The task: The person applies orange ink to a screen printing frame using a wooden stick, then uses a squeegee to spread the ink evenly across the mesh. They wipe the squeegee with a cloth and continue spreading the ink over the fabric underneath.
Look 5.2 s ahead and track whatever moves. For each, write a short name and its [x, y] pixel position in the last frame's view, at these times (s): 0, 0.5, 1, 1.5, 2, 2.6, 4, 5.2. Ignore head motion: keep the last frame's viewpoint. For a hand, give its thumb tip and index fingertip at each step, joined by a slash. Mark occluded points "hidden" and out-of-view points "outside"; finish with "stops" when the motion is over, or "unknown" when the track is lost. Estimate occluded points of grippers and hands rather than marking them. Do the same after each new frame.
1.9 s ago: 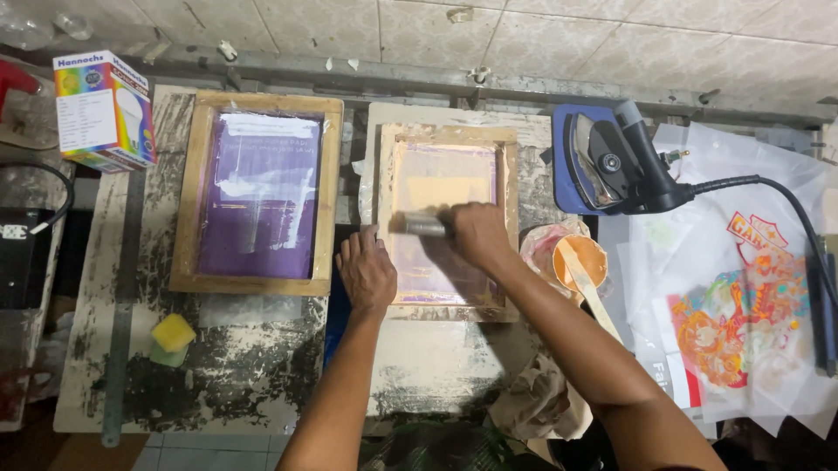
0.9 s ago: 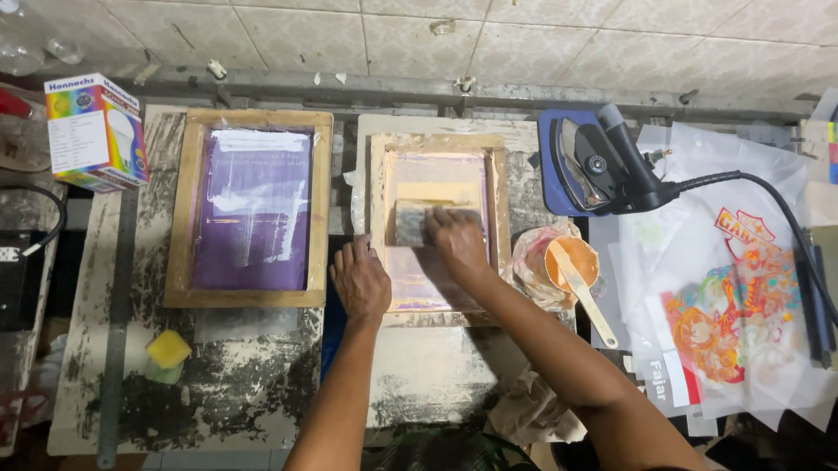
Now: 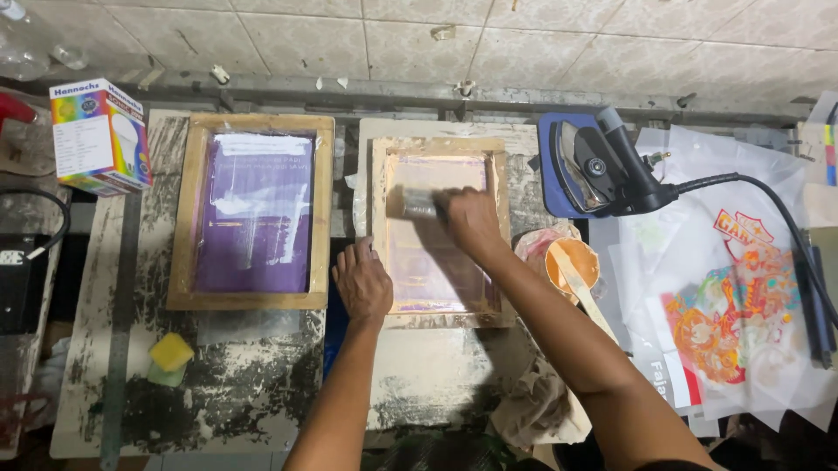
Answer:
metal-handled squeegee: [436, 203] [437, 184] [437, 242] [434, 234] [432, 243] [435, 237] [432, 171] [434, 173]
right hand: [443, 220]/[446, 219] [448, 193]/[452, 193] [449, 253]/[451, 248] [442, 243]/[444, 241] [444, 250]/[446, 247] [442, 240]/[445, 245] [449, 176]/[451, 181] [445, 180]/[446, 183]

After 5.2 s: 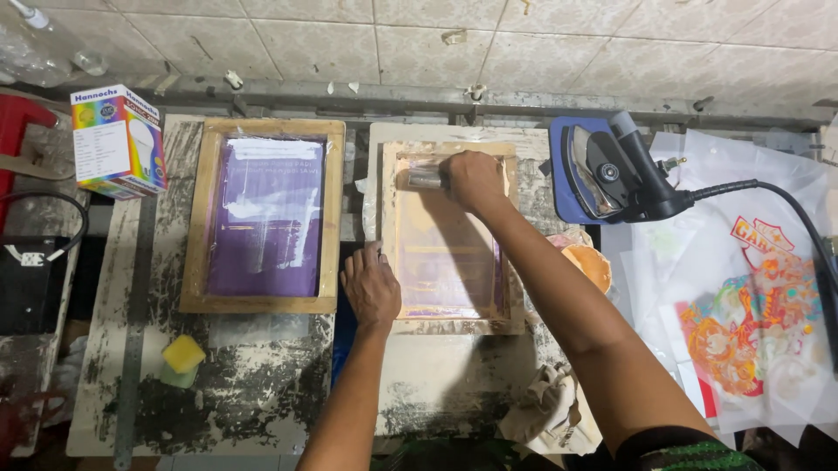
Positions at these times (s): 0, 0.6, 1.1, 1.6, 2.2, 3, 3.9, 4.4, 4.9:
metal-handled squeegee: [441, 177] [443, 199] [441, 169] [446, 241] [446, 194] [442, 206] [441, 260] [445, 238] [437, 237]
right hand: [453, 184]/[454, 186] [449, 216]/[449, 218] [454, 185]/[458, 185] [464, 251]/[466, 247] [453, 207]/[460, 206] [448, 219]/[447, 220] [457, 265]/[462, 263] [458, 242]/[458, 242] [448, 238]/[452, 242]

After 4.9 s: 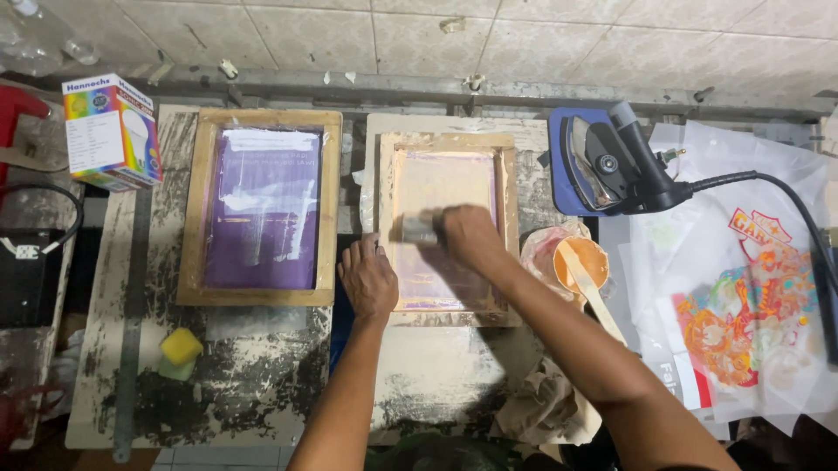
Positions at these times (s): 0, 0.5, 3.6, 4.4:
metal-handled squeegee: [436, 228] [491, 221] [434, 195] [439, 240]
left hand: [376, 248]/[376, 235] [401, 281]/[372, 254] outside [363, 444]/[347, 463]
right hand: [447, 229]/[451, 233] [496, 252]/[501, 233] [448, 202]/[447, 208] [444, 239]/[452, 245]

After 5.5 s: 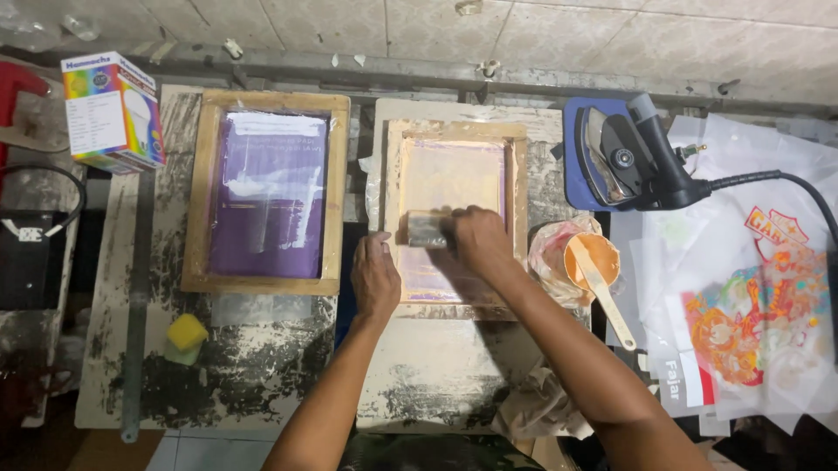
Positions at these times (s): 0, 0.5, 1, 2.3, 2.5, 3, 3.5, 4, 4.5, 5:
metal-handled squeegee: [443, 229] [449, 210] [450, 195] [445, 240] [454, 198] [455, 178] [451, 243] [451, 227] [445, 217] [474, 246]
right hand: [446, 245]/[453, 236] [451, 222]/[451, 216] [461, 196]/[466, 201] [463, 252]/[466, 256] [460, 216]/[466, 219] [465, 190]/[467, 194] [470, 251]/[473, 256] [460, 239]/[463, 239] [459, 227]/[464, 229] [489, 257]/[489, 252]

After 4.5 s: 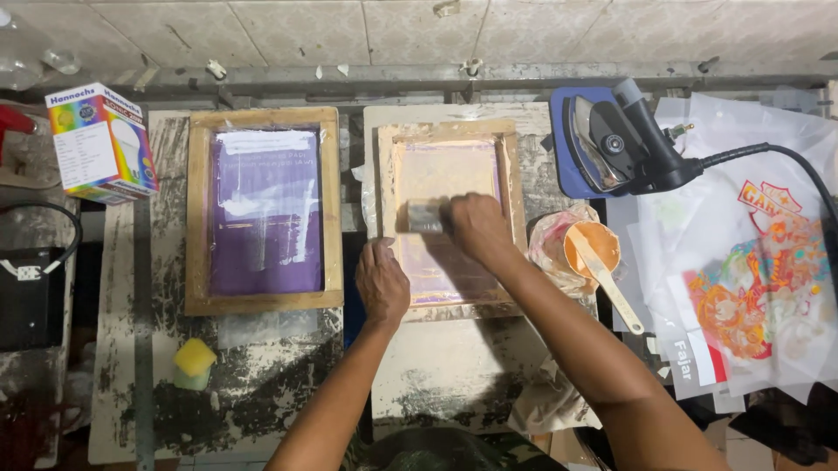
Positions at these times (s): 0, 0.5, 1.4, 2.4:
metal-handled squeegee: [441, 216] [473, 242] [492, 293] [525, 434]
left hand: [388, 253]/[394, 241] [386, 252]/[392, 240] [470, 362]/[467, 355] outside
right hand: [456, 225]/[462, 226] [490, 252]/[489, 247] [493, 279]/[501, 277] outside

